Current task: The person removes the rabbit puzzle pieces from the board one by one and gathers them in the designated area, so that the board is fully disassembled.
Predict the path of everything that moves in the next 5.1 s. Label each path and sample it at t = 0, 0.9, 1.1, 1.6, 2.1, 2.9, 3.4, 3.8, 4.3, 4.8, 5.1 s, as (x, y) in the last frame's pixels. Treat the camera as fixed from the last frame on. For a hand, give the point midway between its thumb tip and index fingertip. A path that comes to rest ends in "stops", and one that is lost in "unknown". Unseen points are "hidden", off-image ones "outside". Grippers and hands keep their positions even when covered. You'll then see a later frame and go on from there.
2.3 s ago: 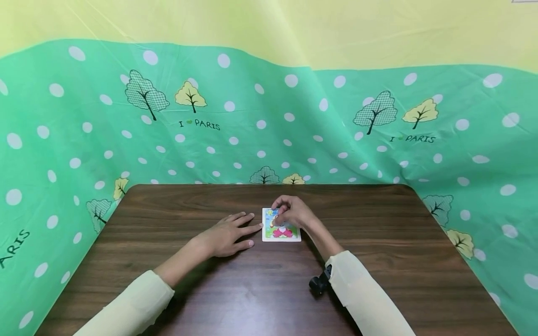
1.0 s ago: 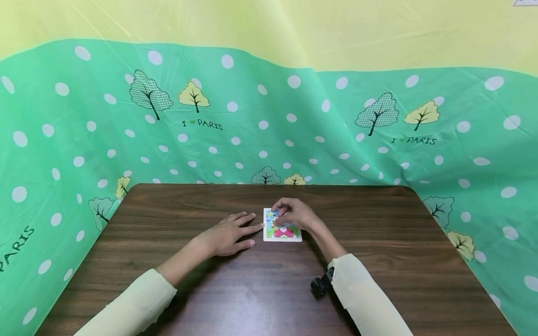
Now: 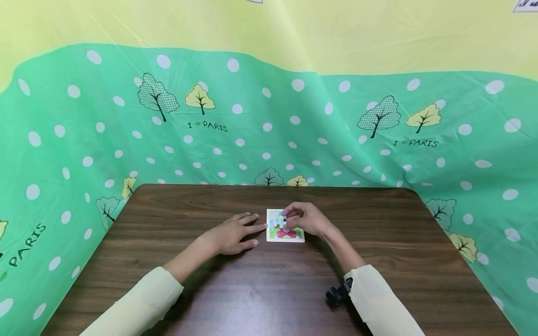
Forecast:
green and blue corner puzzle piece: (280, 220) (301, 216) (310, 213) (322, 211) stops
right hand: (291, 223) (313, 218) (321, 216) (333, 213) (332, 214) (333, 213) (334, 211) (331, 207) (314, 214) (299, 218) (296, 219)

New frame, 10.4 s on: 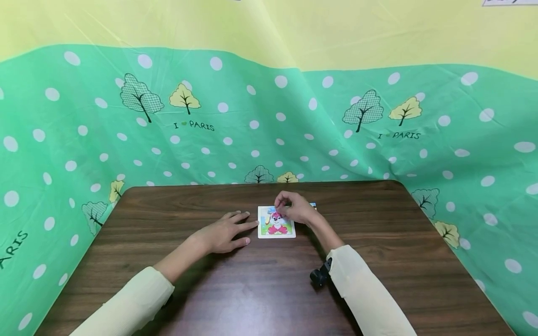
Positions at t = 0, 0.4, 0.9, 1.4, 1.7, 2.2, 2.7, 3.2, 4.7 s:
blue and pink edge puzzle piece: (275, 213) (275, 211) (276, 210) (278, 210) (286, 207) (296, 203) (306, 201) (317, 202) (323, 206)
right hand: (285, 210) (283, 215) (285, 208) (288, 208) (296, 206) (308, 203) (318, 200) (329, 200) (337, 205)

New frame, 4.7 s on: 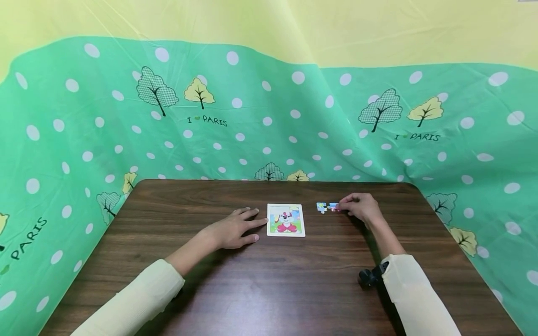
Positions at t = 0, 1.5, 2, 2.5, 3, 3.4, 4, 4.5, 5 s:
right hand: (349, 206) (343, 200) (330, 206) (317, 212) (308, 214) stops

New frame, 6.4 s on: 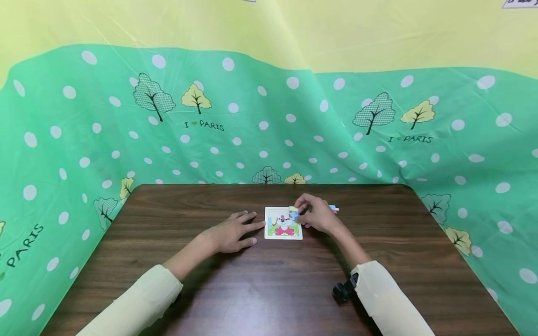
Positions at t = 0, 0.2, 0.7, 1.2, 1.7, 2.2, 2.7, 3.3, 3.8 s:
yellow and blue corner puzzle piece: (293, 212) (295, 210) (300, 209) (309, 205) (323, 202) (336, 203) (351, 205) (349, 208) (345, 211)
right hand: (304, 215) (306, 212) (312, 210) (320, 207) (334, 204) (347, 204) (363, 204) (362, 208) (358, 209)

